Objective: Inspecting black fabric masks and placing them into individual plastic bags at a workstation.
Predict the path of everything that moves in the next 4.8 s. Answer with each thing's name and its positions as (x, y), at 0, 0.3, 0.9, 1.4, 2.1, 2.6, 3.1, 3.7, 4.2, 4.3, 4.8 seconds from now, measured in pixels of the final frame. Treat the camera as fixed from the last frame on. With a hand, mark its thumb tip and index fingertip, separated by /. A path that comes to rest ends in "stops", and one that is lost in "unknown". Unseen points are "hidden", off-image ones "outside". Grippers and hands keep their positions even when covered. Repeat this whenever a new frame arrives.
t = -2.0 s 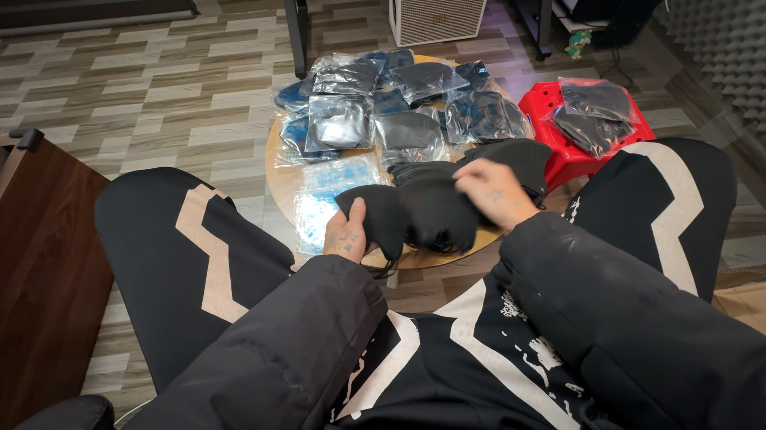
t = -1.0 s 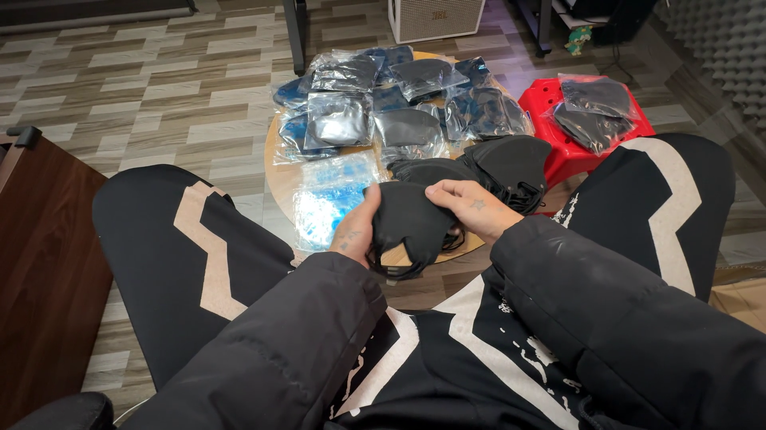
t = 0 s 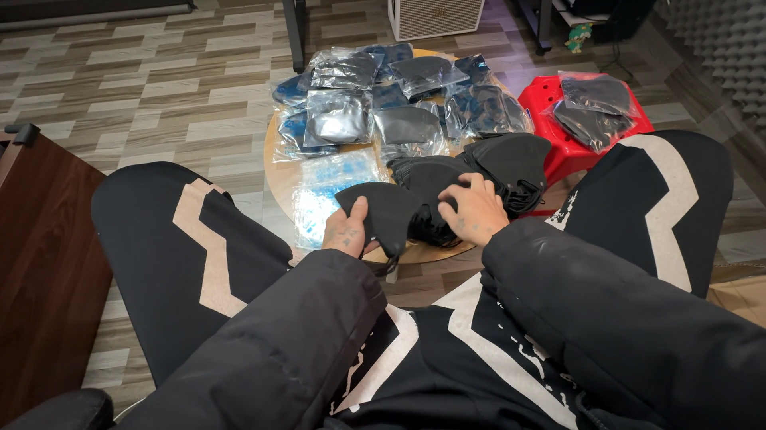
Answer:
stack of black fabric masks: (383, 211) (385, 212) (386, 212) (375, 201) (407, 216) (413, 214) (403, 213) (386, 212) (382, 211) (381, 212) (373, 206)
black fabric mask: (433, 185) (433, 185) (440, 183) (420, 216) hidden hidden hidden hidden hidden hidden hidden
left hand: (365, 198)/(355, 206) (371, 198)/(359, 206) (369, 200)/(358, 206) (368, 196)/(358, 203) (391, 177)/(384, 195) (371, 176)/(389, 170) (385, 195)/(377, 200) (378, 196)/(358, 200) (375, 197)/(358, 201) (373, 197)/(355, 202) (359, 194)/(345, 196)
right hand: (443, 206)/(443, 201) (445, 213)/(445, 199) (468, 180)/(469, 169) (438, 194)/(432, 187) (423, 191)/(427, 188) (426, 183)/(416, 195) (426, 183)/(424, 195) (444, 208)/(448, 194) (460, 183)/(460, 167) (462, 177)/(461, 164) (470, 159)/(466, 157)

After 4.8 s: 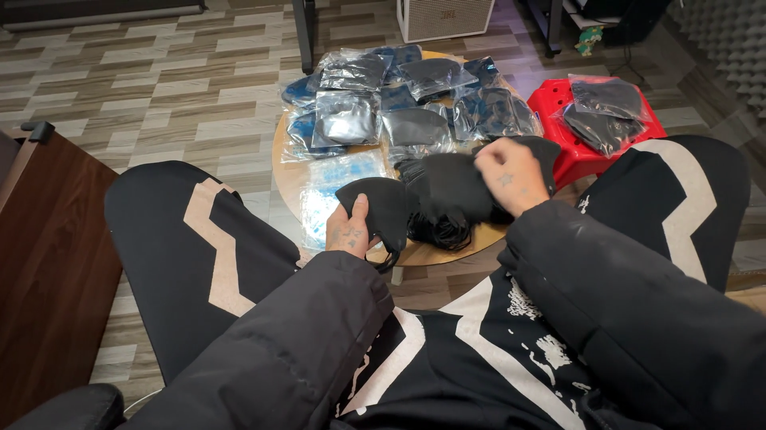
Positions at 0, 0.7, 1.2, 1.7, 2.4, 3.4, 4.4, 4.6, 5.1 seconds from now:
stack of black fabric masks: (381, 207) (410, 216) (417, 209) (415, 214) (392, 210) (380, 201) (420, 210) stops
black fabric mask: (457, 185) (417, 214) hidden hidden hidden hidden hidden hidden hidden
black fabric mask: hidden hidden hidden hidden (443, 185) (436, 213) hidden hidden hidden
left hand: (367, 195)/(352, 197) (392, 175)/(390, 197) (375, 175)/(389, 168) (405, 193)/(403, 197) (377, 199)/(360, 202) (368, 193)/(356, 198) (377, 173)/(387, 169) (377, 174)/(393, 163) (403, 189)/(404, 192)
right hand: (478, 161)/(474, 159) (433, 196)/(437, 191) (433, 187)/(425, 204) (428, 185)/(425, 198) (451, 215)/(453, 202) (457, 184)/(454, 178) (432, 183)/(429, 195) (436, 180)/(436, 202) (427, 181)/(427, 196)

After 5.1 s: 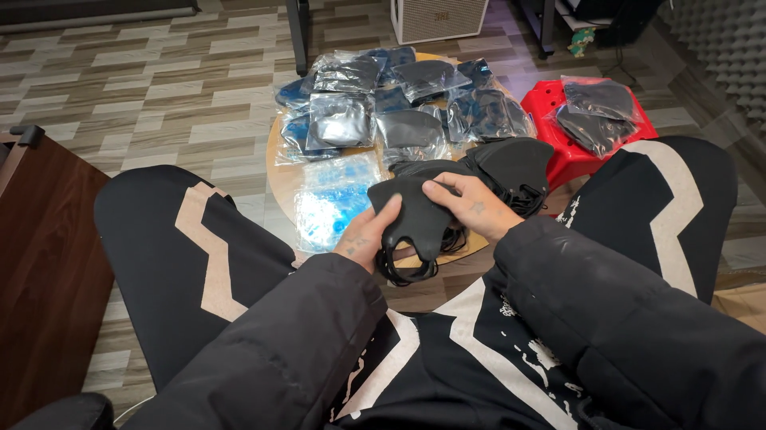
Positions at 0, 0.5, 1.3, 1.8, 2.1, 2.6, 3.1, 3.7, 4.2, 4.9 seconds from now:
stack of black fabric masks: (412, 214) (379, 209) (377, 207) (391, 211) (408, 217) (411, 211) (411, 214) (387, 211) (387, 211) (375, 203)
black fabric mask: hidden (435, 186) (444, 189) (407, 215) hidden hidden hidden hidden hidden hidden
black fabric mask: hidden hidden hidden hidden hidden hidden hidden (433, 185) (433, 185) (456, 195)
left hand: (398, 192)/(400, 195) (360, 200)/(348, 205) (360, 198)/(348, 201) (385, 199)/(381, 197) (393, 185)/(392, 200) (374, 172)/(382, 182) (371, 173)/(388, 173) (370, 200)/(354, 206) (369, 202)/(352, 206) (362, 191)/(347, 195)
right hand: (423, 183)/(423, 198) (445, 215)/(447, 204) (474, 174)/(471, 165) (433, 200)/(434, 193) (431, 199)/(434, 194) (430, 185)/(426, 203) (426, 186)/(418, 203) (442, 208)/(444, 203) (451, 204)/(455, 197) (475, 170)/(471, 166)

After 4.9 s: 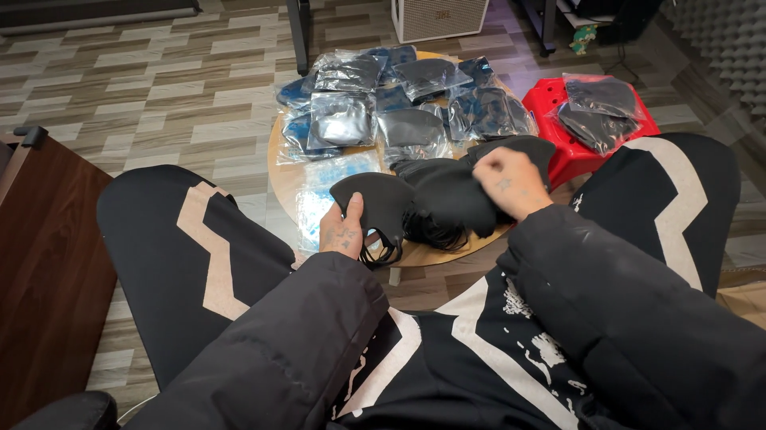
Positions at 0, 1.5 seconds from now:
stack of black fabric masks: (376, 203) (414, 211)
left hand: (363, 191)/(348, 195) (372, 176)/(386, 168)
right hand: (476, 169)/(472, 165) (428, 180)/(425, 202)

